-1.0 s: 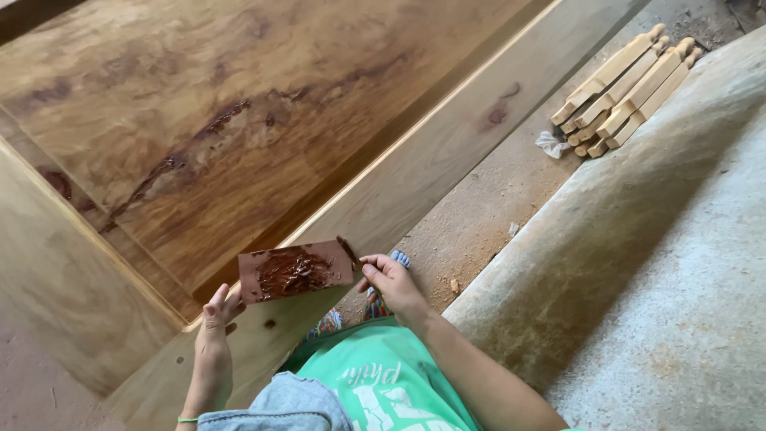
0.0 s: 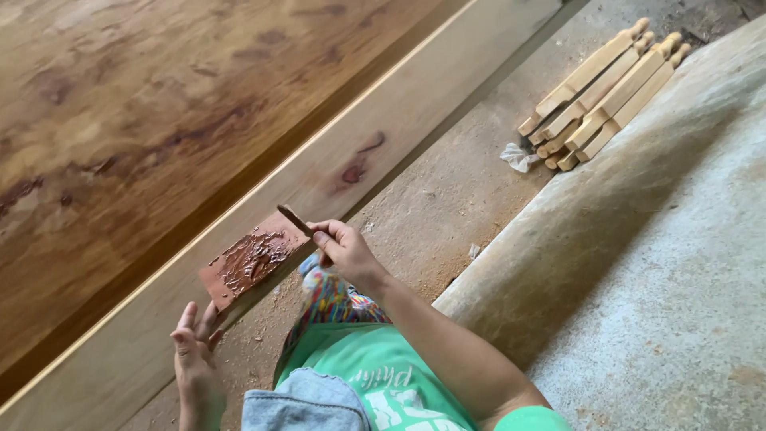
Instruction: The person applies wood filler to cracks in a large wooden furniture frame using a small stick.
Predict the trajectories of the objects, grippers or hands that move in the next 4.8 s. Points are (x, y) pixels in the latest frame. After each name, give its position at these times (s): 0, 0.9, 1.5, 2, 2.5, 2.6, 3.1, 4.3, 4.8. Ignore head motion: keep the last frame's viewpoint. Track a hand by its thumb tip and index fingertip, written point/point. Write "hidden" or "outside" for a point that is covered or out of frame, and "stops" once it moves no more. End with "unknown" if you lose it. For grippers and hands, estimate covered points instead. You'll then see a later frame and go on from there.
putty scraper with brown filler: (253, 259) (499, 70) (547, 36) (547, 43) (547, 27) (545, 24) (544, 23) (536, 20) (536, 19)
small wooden stick: (299, 224) (539, 45) (612, 5) (599, 10) (584, 14) (580, 15) (579, 19) outside outside
left hand: (174, 332)/(191, 302) (481, 124)/(455, 97) (540, 91)/(505, 35) (540, 85)/(513, 47) (540, 78)/(521, 39) (538, 78)/(520, 38) (536, 77)/(519, 35) stops
right hand: (317, 234)/(306, 229) (550, 59)/(538, 58) (627, 14)/outside (616, 16)/(608, 6) (605, 33)/(597, 11) (604, 34)/(595, 13) (600, 36)/(592, 16) (628, 2)/outside outside

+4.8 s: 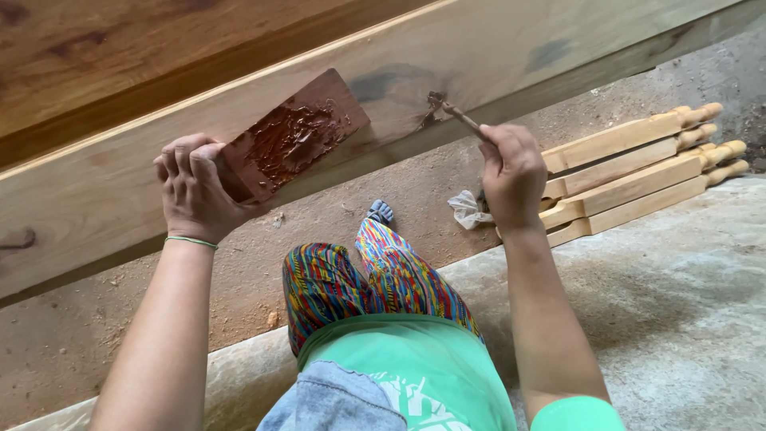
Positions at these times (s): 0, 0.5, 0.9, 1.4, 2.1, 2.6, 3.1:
small wooden stick: (466, 120) (460, 114) (458, 116) (466, 118) (446, 119) (468, 108) (460, 111)
right hand: (482, 140)/(486, 129) (479, 128)/(477, 121) (479, 134)/(477, 134) (484, 141)/(482, 127) (455, 142)/(456, 135) (481, 132)/(480, 122) (467, 132)/(470, 128)

